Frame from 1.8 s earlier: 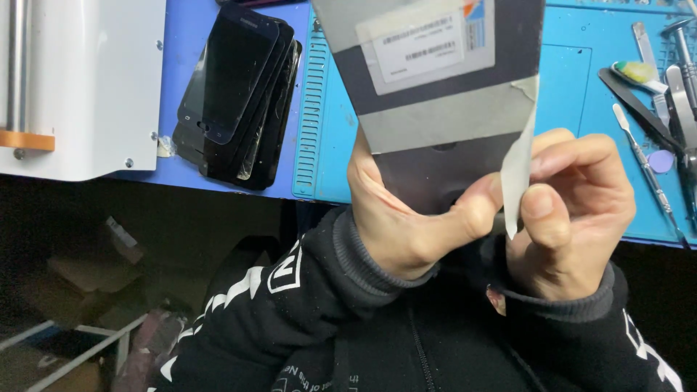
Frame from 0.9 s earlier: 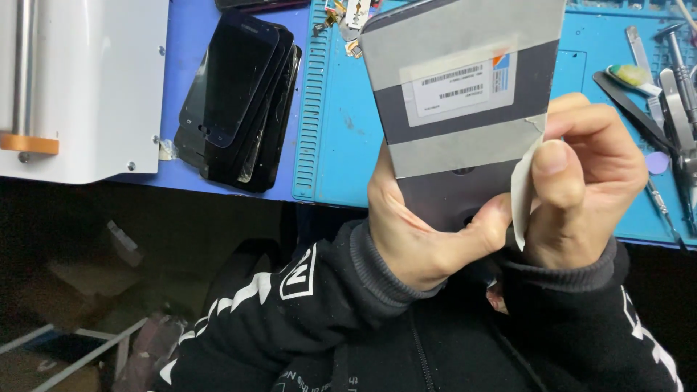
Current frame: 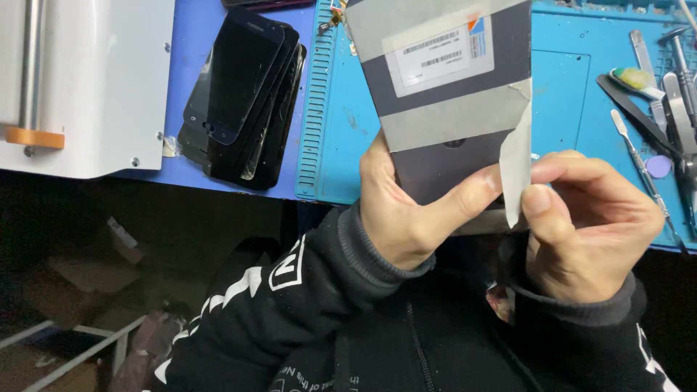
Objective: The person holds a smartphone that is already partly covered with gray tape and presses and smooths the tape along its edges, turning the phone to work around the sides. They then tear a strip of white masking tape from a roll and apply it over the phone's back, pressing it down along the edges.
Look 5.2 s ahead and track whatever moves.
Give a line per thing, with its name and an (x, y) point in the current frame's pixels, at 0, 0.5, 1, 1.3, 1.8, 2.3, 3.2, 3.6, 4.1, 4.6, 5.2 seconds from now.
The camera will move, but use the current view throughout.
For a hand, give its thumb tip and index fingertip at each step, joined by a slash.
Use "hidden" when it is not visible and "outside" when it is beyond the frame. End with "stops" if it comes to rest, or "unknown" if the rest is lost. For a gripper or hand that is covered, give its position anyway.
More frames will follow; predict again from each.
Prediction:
dark smartphone partly covered with tape: (446, 107) (443, 122) (422, 116) (414, 110) (449, 134) (421, 120) (456, 150) (463, 148) (433, 123) (456, 133) (444, 120)
left hand: (484, 174)/(469, 123) (485, 171)/(485, 153) (468, 159)/(463, 139) (459, 150)/(456, 134) (490, 196)/(492, 174) (462, 157)/(465, 149) (479, 196)/(484, 175) (467, 184)/(476, 170) (432, 133)/(444, 123) (461, 162)/(463, 145) (460, 152)/(464, 138)
right hand: (527, 186)/(529, 175) (525, 165)/(529, 180) (510, 158)/(520, 184) (504, 184)/(507, 167) (526, 181)/(539, 213) (499, 182)/(511, 181) (520, 175)/(540, 195) (512, 180)/(528, 193) (483, 193)/(514, 180) (489, 194)/(522, 199) (490, 175)/(515, 189)

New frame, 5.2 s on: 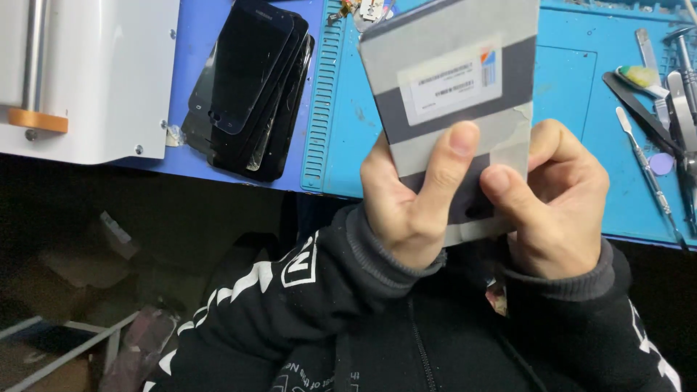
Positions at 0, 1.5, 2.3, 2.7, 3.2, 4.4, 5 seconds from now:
dark smartphone partly covered with tape: (455, 115) (464, 117) (446, 132) (403, 119) (436, 142) (405, 125) (415, 130)
left hand: (472, 147)/(475, 133) (470, 132)/(482, 124) (500, 176)/(494, 156) (455, 147)/(452, 129) (502, 185)/(494, 170) (471, 158)/(461, 153) (491, 175)/(481, 171)
right hand: (500, 171)/(523, 187) (497, 215)/(506, 190) (533, 166)/(521, 189) (502, 221)/(486, 192) (524, 168)/(535, 213) (510, 209)/(525, 212) (521, 198)/(539, 201)

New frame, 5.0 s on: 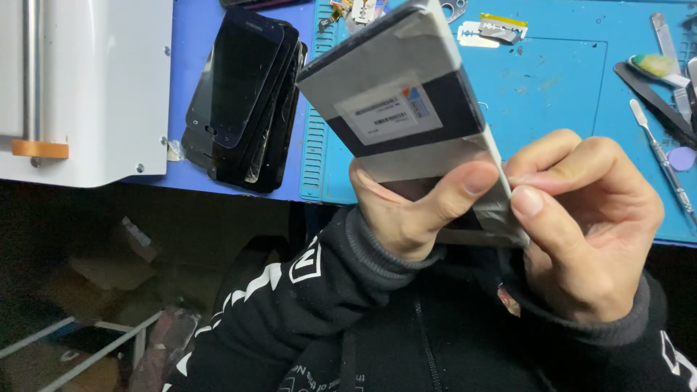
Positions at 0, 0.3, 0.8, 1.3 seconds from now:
dark smartphone partly covered with tape: (407, 131) (418, 132) (430, 134) (413, 124)
left hand: (485, 175)/(475, 170) (487, 172)/(478, 161) (487, 161)/(478, 155) (472, 150)/(465, 141)
right hand: (519, 195)/(538, 198) (522, 187)/(539, 198) (517, 163)/(534, 177) (514, 173)/(530, 185)

